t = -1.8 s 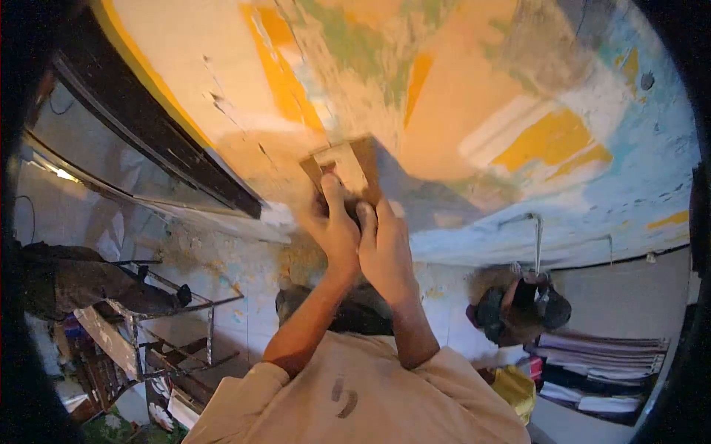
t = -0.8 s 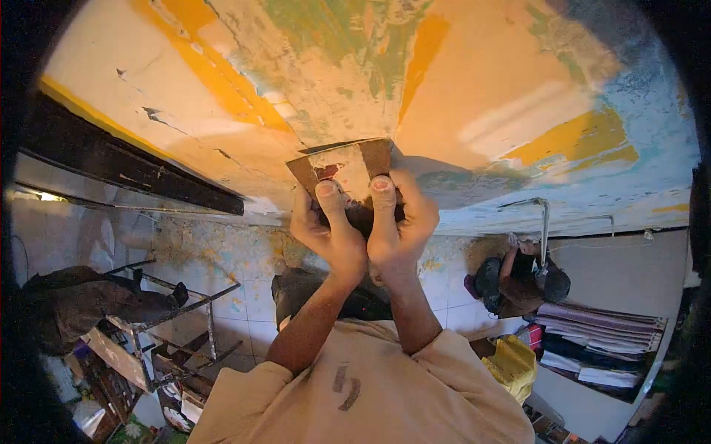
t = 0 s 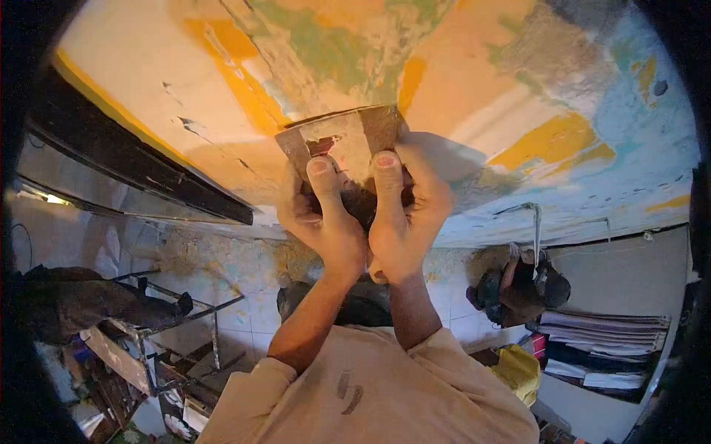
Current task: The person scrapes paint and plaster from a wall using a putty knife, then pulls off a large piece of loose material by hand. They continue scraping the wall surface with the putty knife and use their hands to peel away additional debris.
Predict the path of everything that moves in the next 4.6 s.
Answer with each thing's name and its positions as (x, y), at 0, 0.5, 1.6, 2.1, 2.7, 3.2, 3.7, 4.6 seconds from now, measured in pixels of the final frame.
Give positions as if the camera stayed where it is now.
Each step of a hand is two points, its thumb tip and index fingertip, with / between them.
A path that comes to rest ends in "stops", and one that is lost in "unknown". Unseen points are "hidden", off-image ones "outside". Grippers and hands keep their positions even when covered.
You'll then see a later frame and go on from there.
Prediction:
wide putty knife with wooden handle: (349, 162) (335, 153) (349, 179) (349, 182) (318, 165) (326, 175) (329, 176) (331, 181)
left hand: (315, 163)/(326, 155) (299, 150)/(317, 137) (321, 169)/(337, 170) (314, 168)/(335, 174) (286, 168)/(305, 155) (298, 179)/(318, 185) (294, 174)/(314, 169) (304, 185)/(320, 185)
right hand: (386, 151)/(378, 171) (372, 145)/(369, 159) (386, 166)/(377, 171) (377, 167)/(375, 176) (346, 159)/(346, 174) (353, 171)/(354, 186) (357, 175)/(353, 188) (362, 186)/(358, 199)

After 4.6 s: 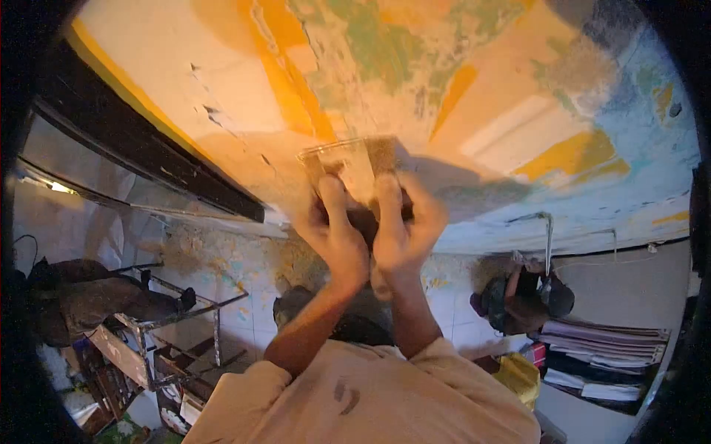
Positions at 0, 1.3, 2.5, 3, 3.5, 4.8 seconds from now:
wide putty knife with wooden handle: (358, 183) (368, 210) (374, 207) (369, 199) (370, 202) (352, 196)
left hand: (329, 186)/(345, 186) (348, 210)/(356, 205) (353, 203)/(361, 203) (346, 194)/(356, 193) (350, 202)/(358, 199) (331, 193)/(344, 194)
right hand: (391, 190)/(384, 202) (391, 211)/(388, 213) (396, 201)/(390, 206) (394, 193)/(387, 205) (393, 204)/(389, 209) (375, 189)/(373, 199)

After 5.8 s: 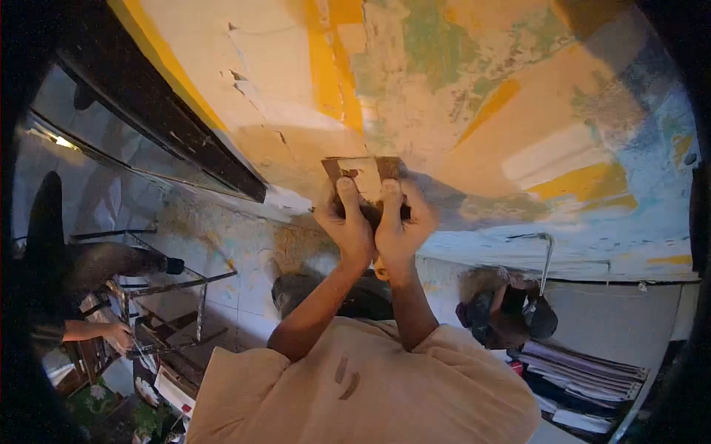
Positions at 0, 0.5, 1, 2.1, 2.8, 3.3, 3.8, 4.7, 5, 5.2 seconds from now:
wide putty knife with wooden handle: (366, 186) (362, 177) (356, 180) (331, 176) (293, 112) (313, 238) (416, 164) (435, 112) (435, 84) (426, 95)
left hand: (346, 191)/(357, 188) (333, 170)/(354, 166) (329, 177)/(351, 176) (297, 165)/(312, 186) (246, 105)/(264, 148) (288, 231)/(298, 230) (348, 158)/(347, 126) (366, 164)/(380, 88) (363, 142)/(379, 47) (363, 157)/(371, 70)
right hand: (391, 183)/(387, 194) (392, 181)/(391, 193) (380, 170)/(377, 177) (361, 160)/(359, 171) (338, 82)/(341, 122) (328, 267)/(329, 252) (393, 208)/(417, 175) (382, 180)/(451, 111) (369, 171)/(443, 114) (362, 163)/(455, 103)

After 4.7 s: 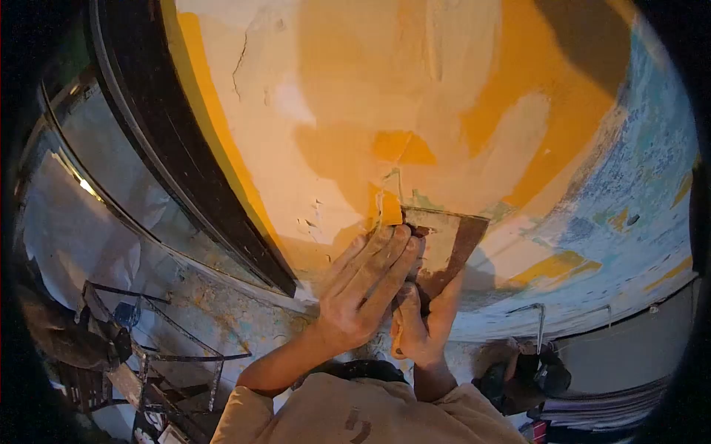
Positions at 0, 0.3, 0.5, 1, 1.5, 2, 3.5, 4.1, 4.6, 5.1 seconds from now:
wide putty knife with wooden handle: (437, 253) (436, 239) (431, 247) (435, 251) (434, 237) (429, 252) (418, 284) (414, 278) (419, 279) (426, 283)
left hand: (400, 286)/(409, 250) (401, 278)/(411, 237) (400, 285)/(405, 244) (400, 286)/(415, 250) (399, 271)/(416, 228) (390, 279)/(411, 237) (393, 310)/(399, 280) (393, 308)/(398, 275) (393, 311)/(403, 278) (399, 312)/(408, 281)
right hand: (407, 292)/(446, 247) (401, 289)/(442, 246) (397, 286)/(448, 243) (405, 292)/(439, 254) (404, 291)/(450, 249) (392, 289)/(442, 242) (402, 313)/(428, 280) (392, 303)/(412, 275) (393, 305)/(425, 273) (400, 310)/(430, 278)

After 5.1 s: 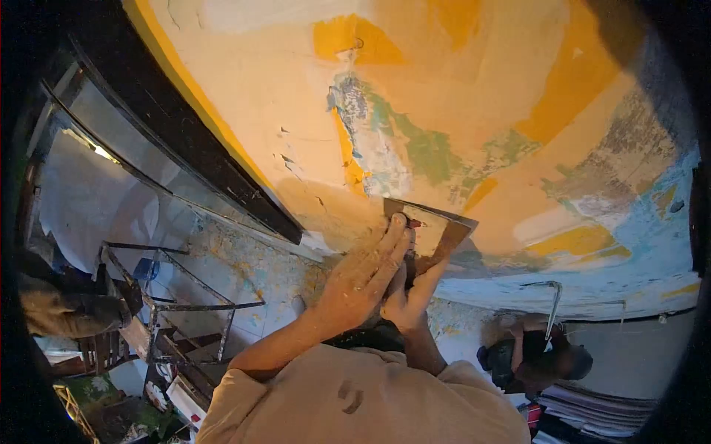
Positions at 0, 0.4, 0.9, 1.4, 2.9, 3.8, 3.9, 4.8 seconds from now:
wide putty knife with wooden handle: (427, 239) (428, 240) (427, 227) (428, 226) (435, 181) (464, 205) (457, 175) (453, 117)
left hand: (392, 270)/(404, 234) (396, 273)/(406, 235) (389, 262)/(402, 221) (386, 264)/(401, 223) (381, 231)/(405, 172) (400, 243)/(427, 184) (391, 222)/(415, 150) (370, 192)/(402, 97)
right hand: (395, 268)/(433, 233) (398, 261)/(435, 231) (394, 262)/(442, 229) (391, 262)/(447, 223) (384, 240)/(455, 208) (415, 245)/(483, 197) (407, 229)/(484, 178) (378, 200)/(485, 150)

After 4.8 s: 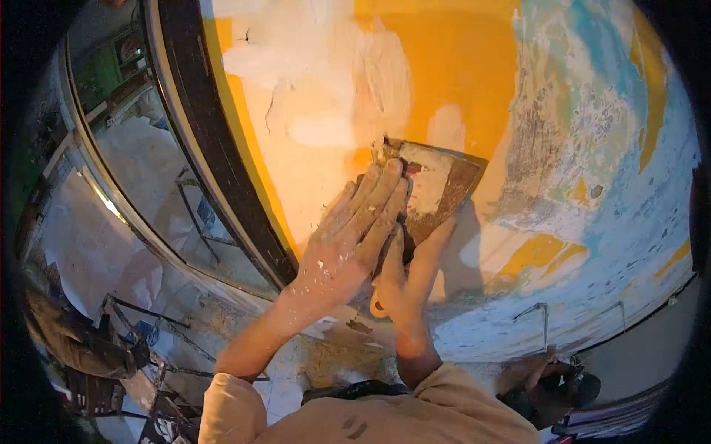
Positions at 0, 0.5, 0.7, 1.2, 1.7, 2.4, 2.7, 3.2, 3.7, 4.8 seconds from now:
wide putty knife with wooden handle: (425, 192) (434, 190) (429, 173) (398, 84) (388, 34) (415, 161) (357, 342) (399, 297) (399, 125) outside
left hand: (389, 235)/(402, 186) (391, 229)/(406, 180) (389, 215)/(405, 157) (338, 135)/(371, 56) (302, 79)/outside outside outside (290, 80)/(301, 36) (333, 172)/(368, 112) (298, 19)/outside
right hand: (392, 241)/(445, 206) (391, 237)/(449, 200) (391, 216)/(453, 181) (349, 121)/(435, 96) (331, 65)/(435, 56) (374, 198)/(444, 180) (346, 356)/(369, 345) (384, 313)/(439, 299) (378, 161)/(434, 123) (377, 1)/outside

